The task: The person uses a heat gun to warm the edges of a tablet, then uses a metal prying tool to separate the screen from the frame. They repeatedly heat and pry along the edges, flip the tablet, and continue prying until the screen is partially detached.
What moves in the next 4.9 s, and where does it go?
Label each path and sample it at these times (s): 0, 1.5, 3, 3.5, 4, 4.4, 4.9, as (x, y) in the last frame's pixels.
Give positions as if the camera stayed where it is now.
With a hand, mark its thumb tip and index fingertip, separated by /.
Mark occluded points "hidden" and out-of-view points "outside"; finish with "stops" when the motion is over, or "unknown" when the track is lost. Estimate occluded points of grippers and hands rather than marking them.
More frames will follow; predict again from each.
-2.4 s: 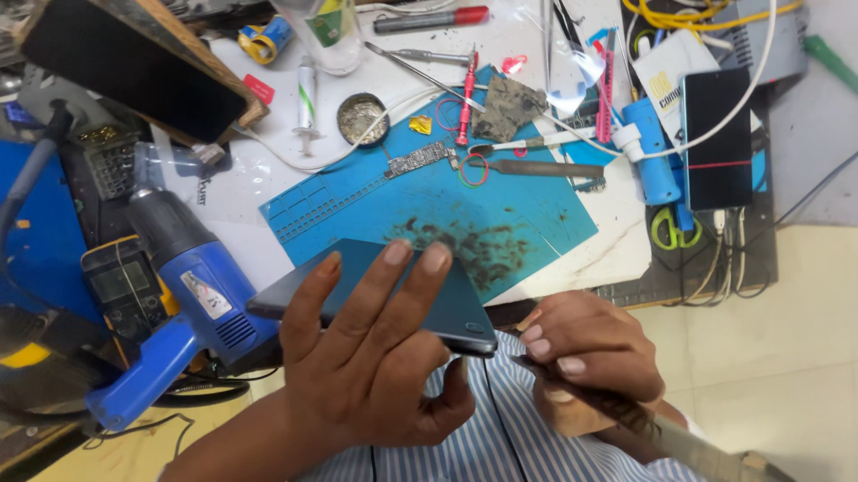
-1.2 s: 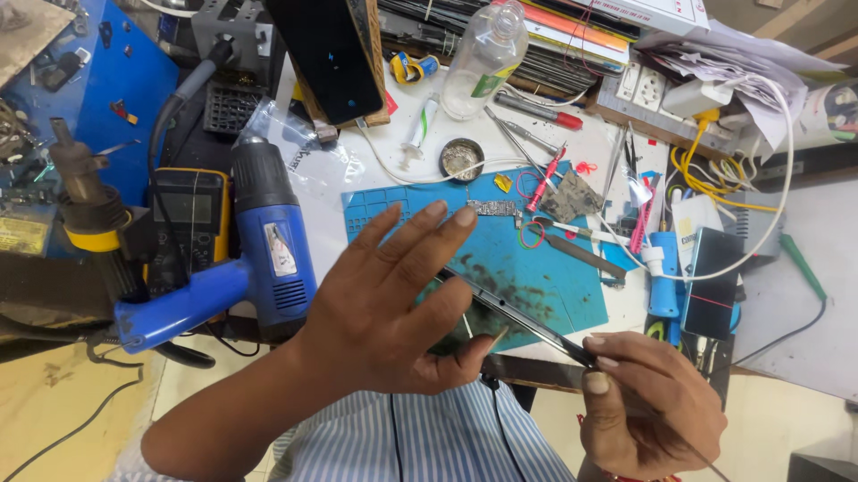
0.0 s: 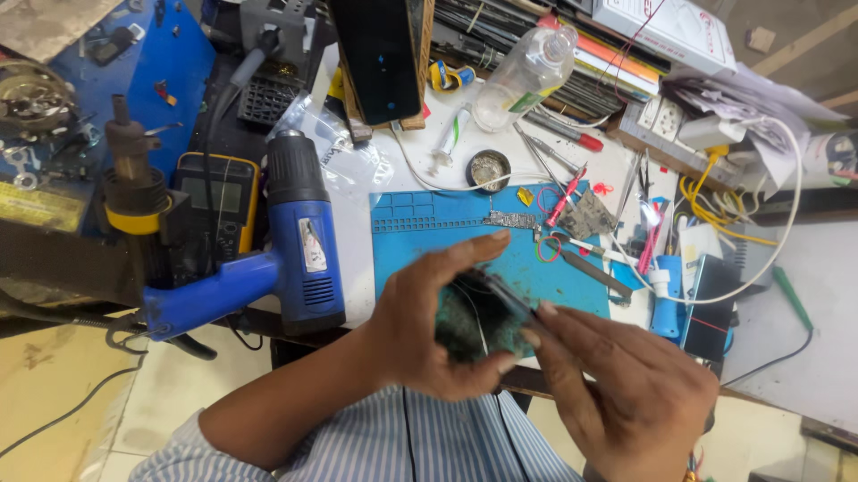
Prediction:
tablet: (491, 288) (494, 335) (512, 313) (490, 297) (476, 303) (478, 300) (466, 294)
thin black prying sheet: hidden (852, 391) (745, 351) (699, 293) (646, 298) (636, 298) (640, 295)
left hand: (499, 353)/(468, 262) (567, 374)/(553, 348) (505, 306)/(468, 276) (491, 264)/(460, 230) (464, 263)/(440, 236) (453, 342)/(435, 248) (430, 359)/(402, 259)
right hand: (540, 343)/(546, 313) (630, 398)/(628, 377) (624, 350)/(618, 325) (590, 310)/(583, 313) (560, 329)/(569, 359) (575, 343)/(578, 346) (531, 373)/(565, 352)

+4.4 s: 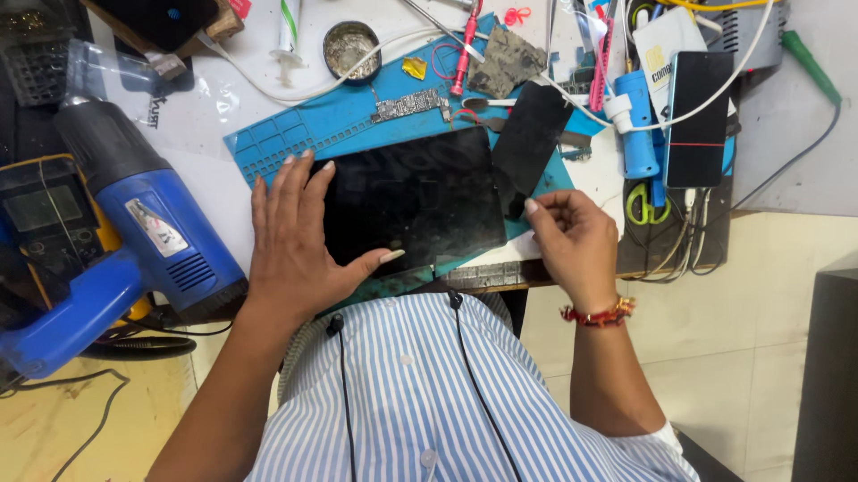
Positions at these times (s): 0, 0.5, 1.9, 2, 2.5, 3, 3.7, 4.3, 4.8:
thin black prying sheet: (528, 142) (511, 138) stops
left hand: (390, 258)/(325, 166) (381, 281)/(299, 192) (386, 286)/(288, 198) (387, 287)/(289, 199) (386, 285)/(291, 199) (401, 274)/(338, 201) (389, 261)/(342, 200) (387, 254)/(362, 203) (344, 246)/(323, 202)
right hand: (530, 206)/(537, 208) (493, 255)/(521, 220) (489, 250)/(520, 223) (489, 249)/(520, 227) (476, 252)/(516, 217) (417, 255)/(431, 207) (419, 261)/(439, 211) (433, 264)/(451, 221) (450, 224)/(474, 184)

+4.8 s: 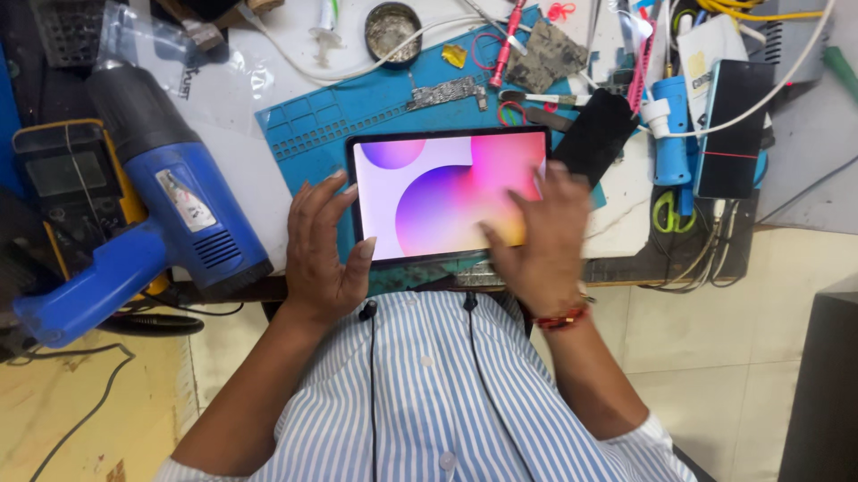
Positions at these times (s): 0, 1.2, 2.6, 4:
blue heat gun: (174, 201) (182, 202) outside (447, 10)
left hand: (371, 239)/(352, 192) (167, 288)/(126, 232) (350, 179)/(321, 141) (311, 174)/(300, 139)
right hand: (477, 223)/(506, 185) (533, 239)/(562, 222) (459, 38)/outside (389, 67)/outside

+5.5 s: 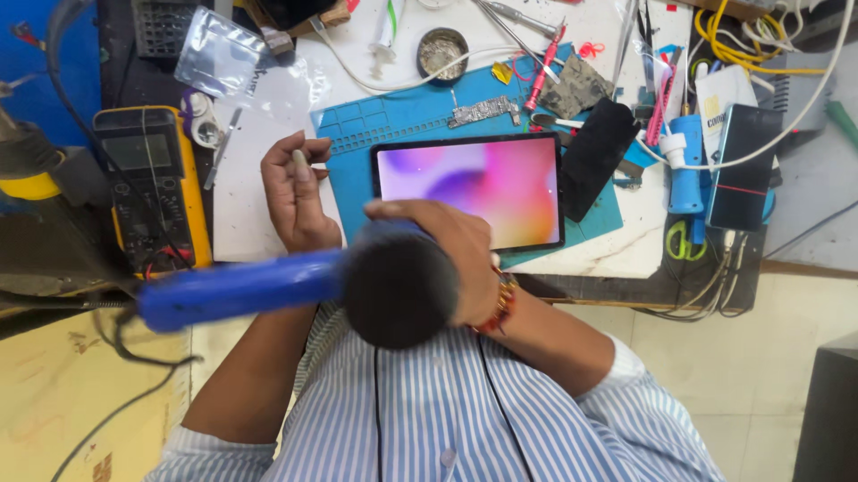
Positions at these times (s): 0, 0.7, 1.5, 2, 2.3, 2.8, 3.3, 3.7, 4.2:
blue heat gun: (369, 277) (641, 255) (654, 224) (534, 275) (623, 262) (446, 279) (581, 274) (358, 280) (344, 280)
left hand: (302, 165)/(303, 141) (318, 165)/(313, 140) (322, 169)/(317, 144) (329, 164)/(322, 139) (331, 166)/(324, 141) (324, 166)/(319, 141) (330, 168)/(324, 143) (306, 167)/(304, 144) (296, 167)/(300, 142)
right hand: (374, 280)/(392, 206) (591, 267)/(680, 220) (606, 233)/(689, 186) (496, 291)/(570, 224) (572, 278)/(658, 225) (436, 323)/(481, 225) (542, 300)/(612, 226) (373, 326)/(372, 221) (366, 324)/(365, 212)

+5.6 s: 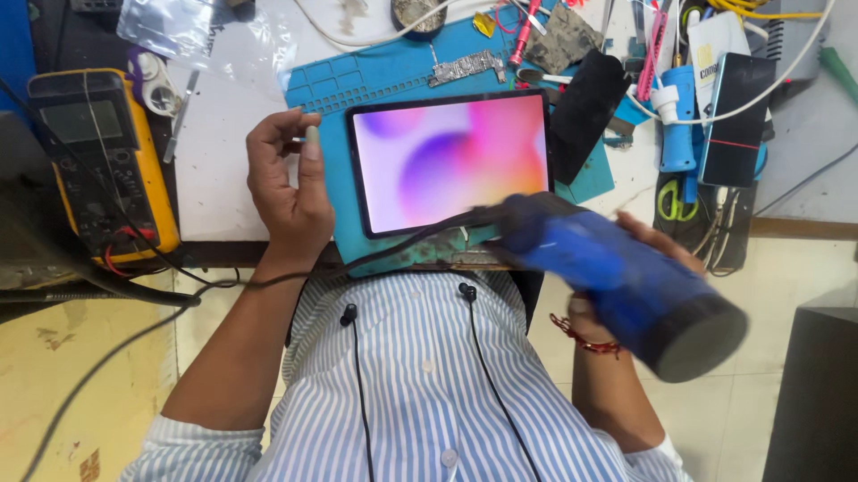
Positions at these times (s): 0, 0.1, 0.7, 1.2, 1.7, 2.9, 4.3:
blue heat gun: (610, 274) (629, 280) (571, 295) (532, 299) (481, 314) (615, 18) outside
left hand: (310, 143)/(297, 116) (319, 144)/(304, 119) (317, 147)/(302, 120) (315, 146)/(299, 119) (313, 148)/(299, 122) (418, 194)/(394, 162) (414, 127)/outside
right hand: (566, 297)/(670, 240) (583, 294)/(693, 255) (561, 281)/(621, 245) (491, 341)/(587, 273) (456, 359)/(531, 279) (580, 13)/outside (479, 15)/outside

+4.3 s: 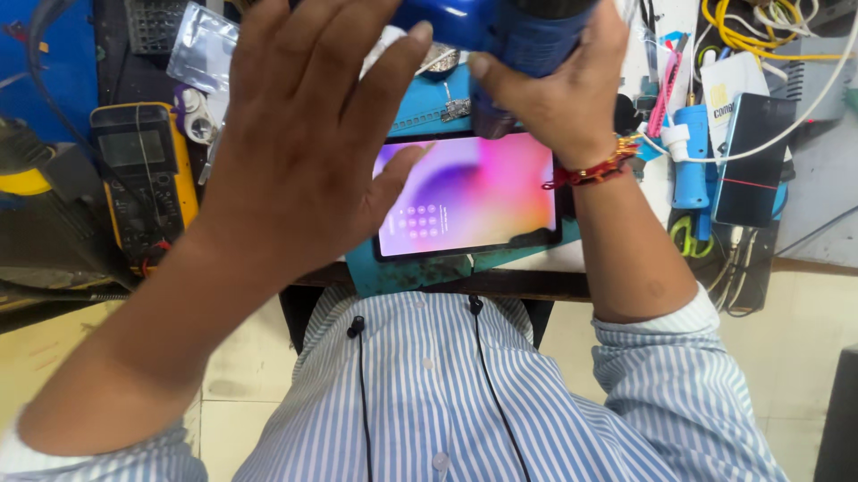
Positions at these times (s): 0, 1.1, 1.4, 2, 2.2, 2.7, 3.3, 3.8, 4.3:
tablet: (464, 193) (464, 193) (464, 193) (464, 193) (464, 193) (465, 201) (471, 201) (475, 220) (468, 223)
thin black prying sheet: (587, 151) (587, 151) (587, 151) (587, 151) (603, 153) (608, 185) (607, 227) (596, 241) (593, 255)
blue heat gun: (516, 33) (447, 37) (336, 87) (243, 154) (253, 161) stops
left hand: (417, 155)/(408, 46) (340, 81)/outside (289, 141)/(268, 104) (239, 215)/(216, 158) (275, 251)/(255, 194) (440, 277)/(401, 143) (444, 272)/(402, 149) (436, 305)/(408, 175) (419, 292)/(373, 211)
right hand: (481, 60)/(533, 6) (409, 71)/(452, 6) (329, 142)/(349, 25) (608, 198)/(609, 200) (591, 198)/(597, 197) (582, 233)/(585, 249) (561, 268)/(559, 281) (543, 282)/(527, 292) (533, 296)/(522, 308)

